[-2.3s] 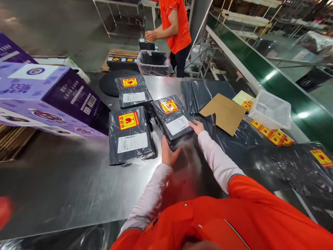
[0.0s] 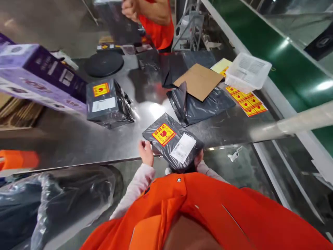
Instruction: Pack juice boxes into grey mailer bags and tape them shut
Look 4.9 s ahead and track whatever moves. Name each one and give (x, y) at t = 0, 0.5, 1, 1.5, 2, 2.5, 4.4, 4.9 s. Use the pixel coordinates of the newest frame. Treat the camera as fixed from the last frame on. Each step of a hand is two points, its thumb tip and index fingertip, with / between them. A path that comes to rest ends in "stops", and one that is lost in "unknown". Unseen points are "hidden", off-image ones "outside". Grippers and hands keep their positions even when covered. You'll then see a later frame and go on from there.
grey wrapped parcel with fragile sticker: (108, 103) (108, 103) (110, 106) (114, 104) (123, 74) (117, 66) stops
grey wrapped parcel with fragile sticker: (207, 133) (162, 129) (150, 87) (152, 87) (142, 73) (137, 64) stops
purple grape juice box: (36, 75) (36, 75) (36, 75) (36, 75) (36, 75) (36, 75) (35, 84) (56, 100)
purple grape juice box: (73, 101) (73, 101) (73, 101) (73, 101) (73, 101) (73, 101) (73, 112) hidden

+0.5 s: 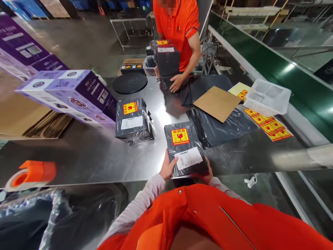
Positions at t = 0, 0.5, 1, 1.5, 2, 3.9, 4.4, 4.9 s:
grey wrapped parcel with fragile sticker: (133, 119) (134, 122) (138, 120) (148, 92) (145, 85) stops
grey wrapped parcel with fragile sticker: (185, 149) (171, 104) (170, 103) (165, 91) (163, 84) stops
purple grape juice box: (68, 95) (68, 95) (68, 95) (68, 95) (68, 95) (66, 98) (80, 113) (92, 126)
purple grape juice box: (101, 117) (101, 117) (101, 117) (101, 117) (101, 117) (100, 124) hidden hidden
orange tape dispenser: (31, 175) (31, 175) (31, 175) (31, 175) (31, 175) (31, 175) (31, 175) (23, 182)
left hand: (177, 155)/(171, 146) (134, 136)/(121, 122) (133, 134)/(131, 127) (141, 103)/(140, 94) (146, 143)/(148, 136) (56, 106)/(71, 110) unknown
right hand: (192, 173)/(200, 155) (176, 121)/(181, 105) (174, 122)/(177, 108) (167, 108)/(169, 96) (152, 127)/(153, 119) unknown

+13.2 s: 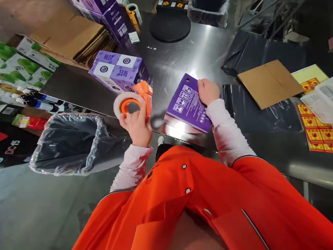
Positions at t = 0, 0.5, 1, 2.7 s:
purple grape juice box: (188, 108) (204, 119) (205, 119) (165, 96)
orange tape dispenser: (134, 104) (167, 80) (158, 122) (59, 26)
left hand: (148, 120)/(145, 102) (168, 91)/(172, 82) (163, 126)/(160, 116) (65, 35)/(74, 40)
right hand: (198, 79)/(198, 86) (241, 97)/(236, 106) (240, 94)/(235, 104) (175, 79)/(186, 88)

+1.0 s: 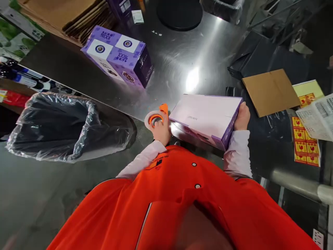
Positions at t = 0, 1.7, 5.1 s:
purple grape juice box: (206, 122) (168, 92) (169, 90)
orange tape dispenser: (157, 118) outside (58, 70)
left hand: (160, 122)/(158, 110) outside/(64, 6) (78, 43)/(99, 57)
right hand: (244, 101)/(237, 110) (181, 75)/(190, 85) unknown

